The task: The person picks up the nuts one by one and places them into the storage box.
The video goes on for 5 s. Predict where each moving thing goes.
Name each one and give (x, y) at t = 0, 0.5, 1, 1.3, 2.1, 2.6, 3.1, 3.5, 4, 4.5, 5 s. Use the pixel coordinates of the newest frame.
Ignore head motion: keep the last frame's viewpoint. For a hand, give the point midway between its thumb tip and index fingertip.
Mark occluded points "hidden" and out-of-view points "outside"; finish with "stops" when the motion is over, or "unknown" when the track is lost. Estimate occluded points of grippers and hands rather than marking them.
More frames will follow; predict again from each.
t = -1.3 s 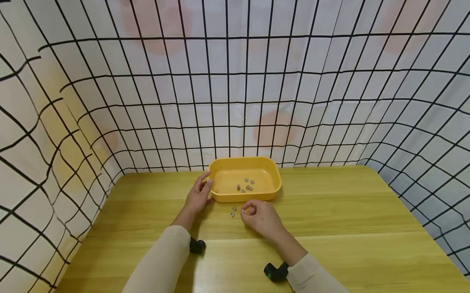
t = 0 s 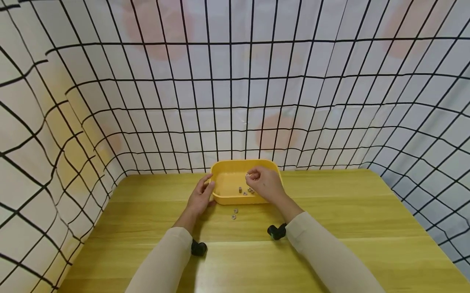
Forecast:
right hand: (249, 175) (248, 175) (248, 177) (248, 178) (249, 174) (246, 174) (239, 183) (237, 210) (240, 213) stops

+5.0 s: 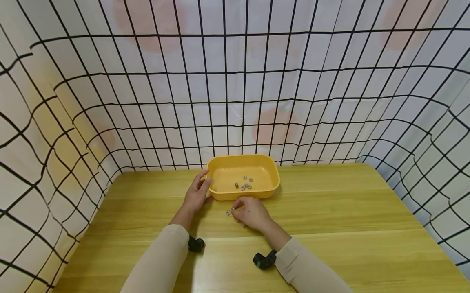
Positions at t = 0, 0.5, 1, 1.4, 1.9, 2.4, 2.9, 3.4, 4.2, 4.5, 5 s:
small silver hex nut: (232, 210) (233, 210) (234, 206) (238, 198) (243, 187) (244, 177) (242, 172) (241, 172) hidden hidden hidden
right hand: (235, 210) (235, 212) (236, 208) (241, 199) (245, 190) (246, 178) (244, 174) (243, 174) (244, 169) (246, 164) (237, 177)

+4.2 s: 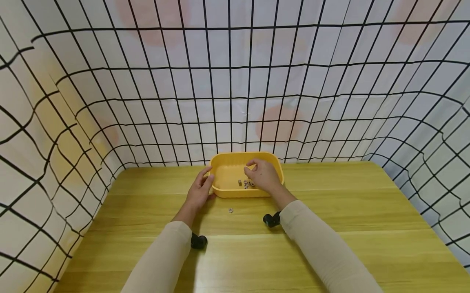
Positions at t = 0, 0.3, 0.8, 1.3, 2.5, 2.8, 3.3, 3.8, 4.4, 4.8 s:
small silver hex nut: (231, 210) (231, 210) (231, 210) (231, 210) hidden hidden hidden (235, 209) (246, 170) (245, 170)
right hand: (248, 167) (250, 161) (240, 175) (241, 199) (233, 210) (234, 210) (234, 212) (237, 208) (248, 171) (248, 170)

